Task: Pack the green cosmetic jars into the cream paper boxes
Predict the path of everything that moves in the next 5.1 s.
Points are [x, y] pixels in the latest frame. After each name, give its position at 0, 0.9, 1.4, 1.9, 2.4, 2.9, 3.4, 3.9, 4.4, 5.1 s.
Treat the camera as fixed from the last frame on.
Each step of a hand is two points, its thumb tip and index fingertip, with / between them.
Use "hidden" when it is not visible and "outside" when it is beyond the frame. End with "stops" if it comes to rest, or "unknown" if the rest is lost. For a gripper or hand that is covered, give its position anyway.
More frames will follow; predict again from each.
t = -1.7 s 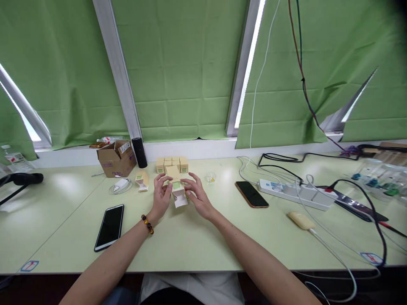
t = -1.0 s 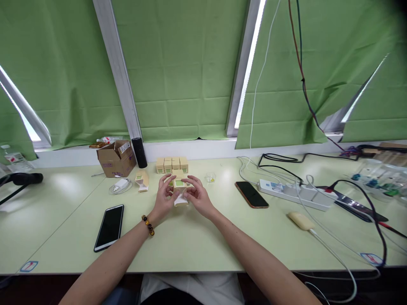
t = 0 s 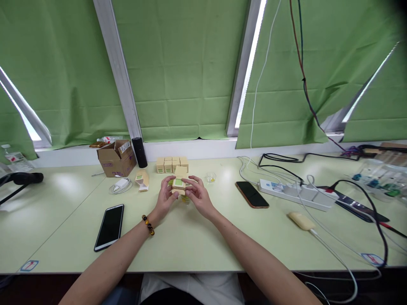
cream paper box: [179, 185] [179, 184] [178, 184] [172, 183] [170, 189] [170, 187] [170, 187] [172, 189] [173, 193] [183, 203]
green cosmetic jar: [185, 199] [185, 199] [185, 199] [185, 199] [186, 196] [186, 196] [186, 196] [186, 195] [188, 187] [185, 187]
left hand: [178, 191]/[176, 178] [180, 191]/[177, 180] [180, 191]/[175, 178] [175, 186]/[166, 176] [168, 190]/[161, 177] [175, 191]/[163, 176] [173, 189]/[171, 176] [171, 186]/[172, 187] [166, 187]/[169, 179] [175, 195]/[179, 182]
right hand: [186, 190]/[183, 180] [183, 192]/[182, 182] [185, 190]/[182, 181] [182, 205]/[173, 195] [192, 204]/[187, 185] [189, 201]/[187, 185] [192, 202]/[186, 185] [187, 199]/[185, 188] [190, 184]/[191, 184] [185, 190]/[186, 182]

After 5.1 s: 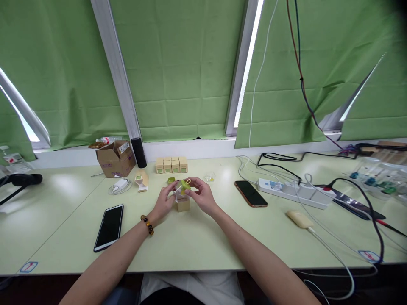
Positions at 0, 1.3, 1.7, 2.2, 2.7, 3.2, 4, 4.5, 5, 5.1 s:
green cosmetic jar: [184, 186] [180, 198] [179, 198] [181, 199] [180, 198] hidden hidden hidden hidden hidden
right hand: [185, 190]/[186, 182] [182, 195]/[181, 196] [191, 186]/[191, 184] [186, 191]/[187, 185] [183, 193]/[186, 185] [182, 195]/[183, 186] [184, 197]/[183, 196] [185, 199]/[184, 200] [187, 202]/[186, 202] [186, 203]/[186, 199]

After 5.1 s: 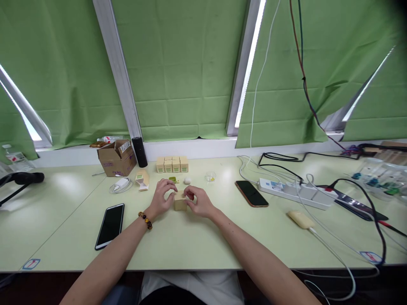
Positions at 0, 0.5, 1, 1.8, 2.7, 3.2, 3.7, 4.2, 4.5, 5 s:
cream paper box: [180, 202] [182, 198] [182, 198] [183, 198] [194, 166] [193, 165] [191, 163] stops
left hand: [173, 193]/[176, 194] [168, 192]/[173, 189] [167, 191]/[172, 189] [168, 189]/[169, 193] [173, 191]/[173, 196] [175, 192]/[174, 196] [175, 192]/[174, 196] [175, 193]/[174, 197] [169, 187]/[166, 180] [171, 184]/[170, 177]
right hand: [187, 202]/[187, 198] [193, 195]/[194, 192] [197, 200]/[197, 197] [188, 206]/[181, 189] [199, 168]/[197, 158] [197, 173]/[194, 169] [198, 170]/[195, 166] [195, 196]/[194, 195] stops

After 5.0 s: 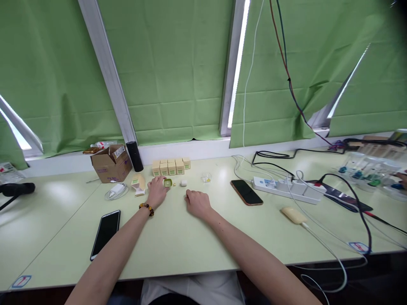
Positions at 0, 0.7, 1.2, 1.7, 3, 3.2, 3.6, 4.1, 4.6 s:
green cosmetic jar: [167, 182] [168, 185] [170, 185] [169, 186] [178, 191] [178, 193] [180, 195] stops
left hand: [167, 187]/[167, 180] [169, 189]/[166, 180] [173, 190]/[170, 178] [171, 189]/[169, 177] [174, 190]/[180, 187] [176, 191]/[182, 187] [178, 195]/[183, 188] stops
right hand: [188, 198]/[189, 198] [177, 186]/[174, 185] [182, 189]/[179, 191] [188, 186]/[190, 187] [186, 192]/[184, 190] [186, 194]/[182, 193] [186, 193]/[183, 194] [186, 194]/[183, 197] [186, 195]/[182, 200]

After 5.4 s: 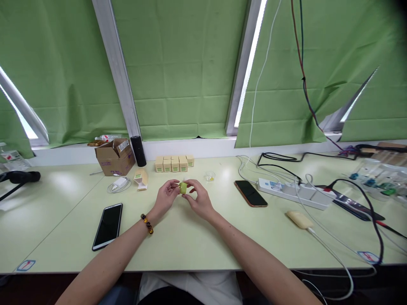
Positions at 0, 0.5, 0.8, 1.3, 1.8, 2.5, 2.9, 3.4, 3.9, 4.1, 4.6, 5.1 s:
green cosmetic jar: [182, 188] [183, 189] [183, 187] [187, 186] [183, 189] [182, 188] [182, 188] [183, 187] [184, 193] [180, 189] [170, 182] [171, 182]
left hand: [181, 188]/[179, 183] [180, 189]/[178, 192] [177, 187]/[176, 190] [178, 191]/[176, 179] [181, 194]/[182, 183] [179, 193]/[180, 182] [180, 193]/[181, 182] [179, 193]/[180, 180] [179, 198]/[187, 185] [181, 195]/[183, 184] [172, 185]/[168, 176] [172, 187]/[172, 177]
right hand: [185, 194]/[184, 183] [185, 194]/[184, 184] [186, 194]/[185, 183] [188, 192]/[185, 180] [186, 193]/[182, 189] [186, 193]/[180, 189] [186, 193]/[180, 190] [186, 193]/[182, 188] [186, 184]/[184, 193] [189, 183]/[185, 194] [193, 194]/[191, 193] [189, 184]/[185, 178]

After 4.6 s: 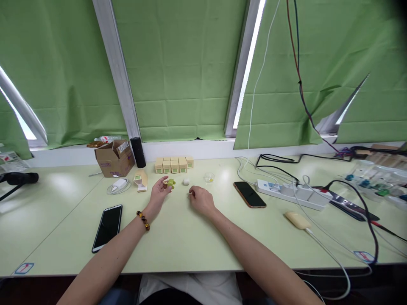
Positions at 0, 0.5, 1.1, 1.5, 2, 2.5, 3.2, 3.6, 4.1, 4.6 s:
green cosmetic jar: [170, 183] [171, 183] [171, 183] [174, 186] [177, 189] [178, 190] [179, 192] [179, 191] [177, 190] [179, 193]
small white jar insert: [186, 182] [185, 181] [190, 182] [189, 186] [186, 189] [186, 190] [186, 192] [186, 192] [183, 191] [182, 192]
left hand: [172, 186]/[168, 177] [172, 188]/[171, 178] [173, 190]/[169, 179] [177, 193]/[174, 181] [179, 195]/[178, 183] [180, 197]/[181, 184] [181, 198]/[182, 185] [181, 198]/[182, 185] [183, 194]/[179, 182] [180, 191]/[184, 186]
right hand: [193, 195]/[190, 194] [188, 186]/[184, 180] [193, 182]/[189, 178] [193, 187]/[187, 180] [184, 189]/[184, 187] [184, 189]/[183, 189] [184, 190]/[183, 191] [184, 189]/[183, 191] [182, 189]/[181, 193] [182, 196]/[178, 186]

